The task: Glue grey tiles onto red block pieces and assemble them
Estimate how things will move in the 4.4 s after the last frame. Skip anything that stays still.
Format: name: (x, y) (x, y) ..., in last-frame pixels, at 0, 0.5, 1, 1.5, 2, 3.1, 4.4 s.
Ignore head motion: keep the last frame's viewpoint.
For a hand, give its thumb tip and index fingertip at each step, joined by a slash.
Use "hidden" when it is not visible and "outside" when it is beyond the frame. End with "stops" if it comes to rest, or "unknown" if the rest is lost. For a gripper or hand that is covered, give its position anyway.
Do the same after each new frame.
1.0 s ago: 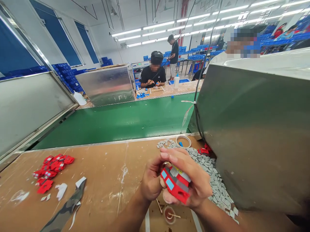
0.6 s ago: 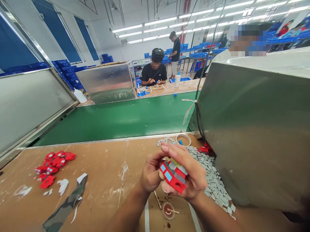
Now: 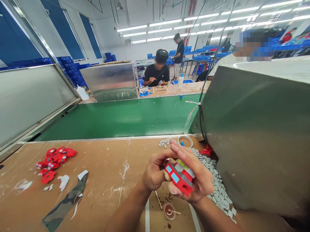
red toy block assembly with grey, blue and yellow tiles: (180, 177) (178, 172) (178, 169) (178, 169) (176, 166) (177, 173) (169, 162)
left hand: (172, 180)/(184, 157) (170, 176)/(180, 154) (170, 173)/(178, 152) (169, 170)/(176, 152) (169, 173)/(176, 153) (168, 179)/(175, 156) (157, 159)/(173, 146)
right hand: (170, 192)/(180, 153) (169, 180)/(175, 147) (170, 175)/(173, 146) (169, 174)/(173, 145) (164, 172)/(173, 143) (165, 189)/(176, 150) (160, 170)/(163, 140)

